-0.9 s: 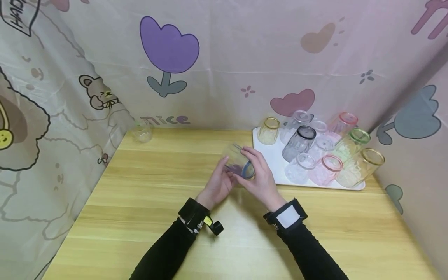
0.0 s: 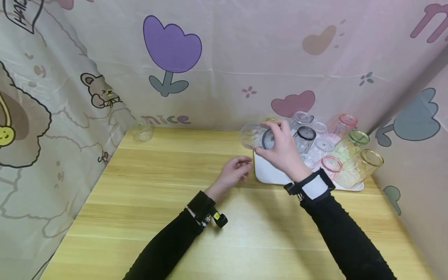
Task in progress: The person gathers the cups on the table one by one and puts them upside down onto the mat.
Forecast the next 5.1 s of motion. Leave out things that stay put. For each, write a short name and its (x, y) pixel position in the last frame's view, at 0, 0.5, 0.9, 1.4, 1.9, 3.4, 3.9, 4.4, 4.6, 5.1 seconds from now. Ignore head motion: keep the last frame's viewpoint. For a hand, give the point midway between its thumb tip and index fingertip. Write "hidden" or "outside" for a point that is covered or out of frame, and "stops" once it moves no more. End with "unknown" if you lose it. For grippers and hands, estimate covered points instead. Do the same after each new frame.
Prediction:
blue-tinted glass cup: (257, 138) (262, 134) (269, 140) (269, 149) (271, 150) (274, 146) stops
left hand: (256, 164) (270, 179) (269, 183) (268, 183) (269, 183) (251, 164) (204, 143) (152, 139) (142, 138) (139, 131)
right hand: (263, 137) (266, 130) (272, 139) (275, 144) (275, 143) (265, 158) (263, 180) stops

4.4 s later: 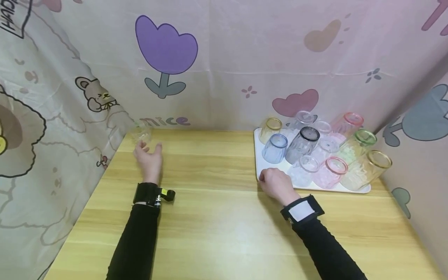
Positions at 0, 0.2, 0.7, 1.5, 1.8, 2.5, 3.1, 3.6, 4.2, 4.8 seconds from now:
small clear glass cup: (141, 132) (141, 132) (139, 132) (140, 131) (139, 130) (159, 139) (192, 151) (226, 159) (244, 170) (252, 169)
left hand: (151, 142) (140, 141) (137, 134) (140, 131) (141, 129) (154, 134) (190, 145) (222, 153) (242, 164) (246, 166)
right hand: (265, 184) (266, 185) (266, 184) (266, 184) (265, 184) (265, 184) (262, 178) (252, 169) (247, 174) (253, 171)

